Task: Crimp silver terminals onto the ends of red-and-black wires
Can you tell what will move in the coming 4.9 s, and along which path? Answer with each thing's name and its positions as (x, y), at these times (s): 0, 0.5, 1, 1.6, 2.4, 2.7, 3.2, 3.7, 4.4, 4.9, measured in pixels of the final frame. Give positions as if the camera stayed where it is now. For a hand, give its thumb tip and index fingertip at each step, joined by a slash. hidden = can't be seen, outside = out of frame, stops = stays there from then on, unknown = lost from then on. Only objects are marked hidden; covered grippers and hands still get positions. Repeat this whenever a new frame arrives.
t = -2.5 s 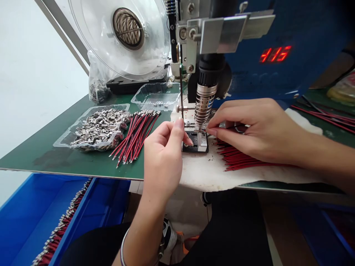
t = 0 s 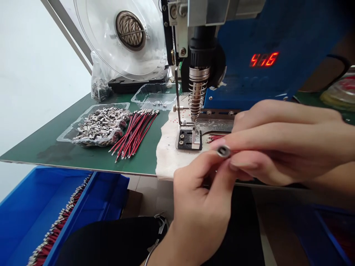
red-and-black wire: (227, 157) (125, 130) (128, 133) hidden hidden hidden hidden hidden hidden hidden
red-and-black wire: hidden hidden hidden (225, 135) (223, 124) (221, 123) (215, 126) stops
silver terminal: (224, 151) (117, 86) hidden hidden hidden hidden hidden hidden hidden hidden
silver terminal: hidden hidden hidden hidden hidden hidden (183, 118) (186, 120) (191, 124) (192, 124)
left hand: (237, 155)/(239, 178) (125, 132)/(122, 146) (132, 128)/(120, 140) unknown
right hand: (218, 147)/(223, 151) (218, 135)/(226, 141) (220, 139)/(223, 143) (217, 138)/(221, 144) (207, 126)/(206, 130) (204, 127)/(202, 130) (202, 128)/(202, 131) (202, 129)/(203, 133) stops

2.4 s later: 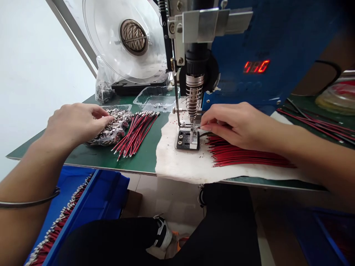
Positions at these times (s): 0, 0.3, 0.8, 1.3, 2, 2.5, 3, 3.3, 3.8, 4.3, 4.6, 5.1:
red-and-black wire: (219, 126) (218, 125) (212, 127) (212, 128) (212, 128) (212, 129) (213, 128) (213, 128) (213, 128) (215, 130) stops
silver terminal: hidden hidden (182, 120) (185, 122) (190, 125) stops
left hand: (111, 117)/(106, 120) (118, 112)/(118, 110) (177, 119)/(183, 119) (187, 117)/(183, 120) (190, 125)/(191, 124) (192, 128)/(191, 123) (191, 126)/(191, 124) (191, 125)/(192, 126) (190, 125)/(188, 128) stops

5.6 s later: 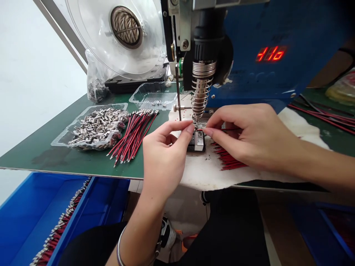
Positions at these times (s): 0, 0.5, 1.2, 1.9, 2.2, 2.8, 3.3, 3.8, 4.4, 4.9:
red-and-black wire: (225, 129) (224, 130) (225, 130) (225, 130) (226, 130) (227, 129) (227, 132) (227, 135) (239, 141) (251, 132)
silver terminal: (196, 126) (194, 127) (195, 126) (196, 126) (195, 126) (197, 126) (196, 127) (203, 132) (211, 140) (199, 129)
left hand: (196, 124)/(195, 126) (193, 124)/(193, 128) (195, 124)/(194, 127) (199, 126)/(196, 127) (194, 123)/(194, 126) (196, 124)/(196, 127) (194, 125)/(191, 127) (205, 137)/(203, 139) (211, 137)/(211, 144) (192, 122)/(198, 139)
right hand: (207, 129)/(210, 136) (208, 129)/(210, 136) (207, 129)/(210, 137) (207, 129)/(210, 138) (208, 128)/(211, 137) (210, 129)/(211, 135) (209, 132)/(213, 136) (208, 130)/(206, 137) (213, 134)/(202, 145) (210, 129)/(204, 141)

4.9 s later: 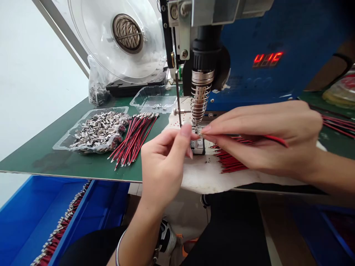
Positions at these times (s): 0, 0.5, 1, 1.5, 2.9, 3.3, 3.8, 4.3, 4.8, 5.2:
red-and-black wire: (250, 137) (233, 125) (233, 127) (233, 127) (241, 119) (253, 123) (257, 124) (252, 122) (256, 125) (255, 123)
silver terminal: (199, 134) (198, 130) (197, 132) (197, 131) (200, 129) (206, 138) (205, 140) (202, 134) (205, 140) (205, 137)
left hand: (192, 127)/(198, 143) (186, 122)/(189, 146) (188, 122)/(191, 147) (188, 122)/(191, 147) (184, 122)/(189, 146) (197, 132)/(198, 147) (203, 140)/(203, 153) (181, 126)/(183, 139) (203, 142)/(206, 150) (205, 143)/(206, 146)
right hand: (209, 134)/(204, 145) (207, 128)/(203, 135) (206, 129)/(202, 137) (208, 129)/(203, 138) (203, 127)/(205, 132) (201, 136)/(211, 140) (202, 139)/(209, 142) (202, 132)/(208, 136) (202, 137)/(210, 144) (204, 134)/(209, 138)

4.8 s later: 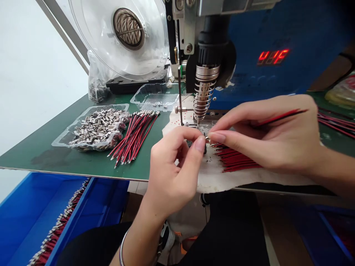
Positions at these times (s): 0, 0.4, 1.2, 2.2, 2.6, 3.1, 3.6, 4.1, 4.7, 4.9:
red-and-black wire: (261, 123) (259, 121) (245, 121) (242, 122) (241, 123) (243, 122) (246, 133) (246, 133) (240, 125) (242, 125)
silver terminal: (207, 138) (207, 135) (201, 128) (201, 128) (200, 129) (200, 129) (199, 134) (200, 134) (199, 131) (198, 130)
left hand: (205, 140)/(208, 149) (206, 142)/(208, 145) (185, 124)/(173, 121) (180, 127)/(180, 127) (181, 126)/(180, 126) (184, 125)/(183, 126) (196, 131)/(197, 138) (201, 135)/(197, 141) (186, 121)/(182, 130) (185, 122)/(182, 124)
right hand: (204, 135)/(212, 143) (206, 132)/(211, 136) (208, 125)/(205, 130) (209, 125)/(204, 131) (207, 126)/(202, 133) (208, 128)/(203, 134) (206, 133)/(203, 146) (205, 134)/(203, 145) (205, 128)/(204, 134) (205, 127)/(203, 133)

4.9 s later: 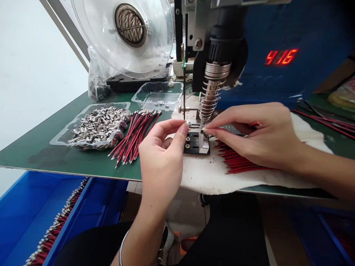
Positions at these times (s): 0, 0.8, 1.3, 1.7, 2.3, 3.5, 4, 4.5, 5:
red-and-black wire: (248, 126) (254, 132) (254, 122) (253, 121) (255, 120) (257, 122) (258, 121) (255, 120) (258, 118)
silver terminal: (202, 130) (208, 135) (206, 128) (205, 127) (205, 127) stops
left hand: (189, 122)/(186, 124) (200, 142)/(207, 135) (185, 125)/(188, 131) (191, 150)/(197, 130) (193, 150)/(198, 132) (207, 154)/(200, 131) (207, 155)/(200, 131) (200, 153)/(198, 131) (191, 131)/(192, 133)
right hand: (210, 127)/(207, 133) (211, 135)/(210, 141) (213, 127)/(215, 132) (214, 126)/(213, 131) (214, 125)/(214, 131) (216, 124)/(214, 130) (217, 123)/(216, 130) (217, 123)/(215, 128) (217, 122)/(215, 127)

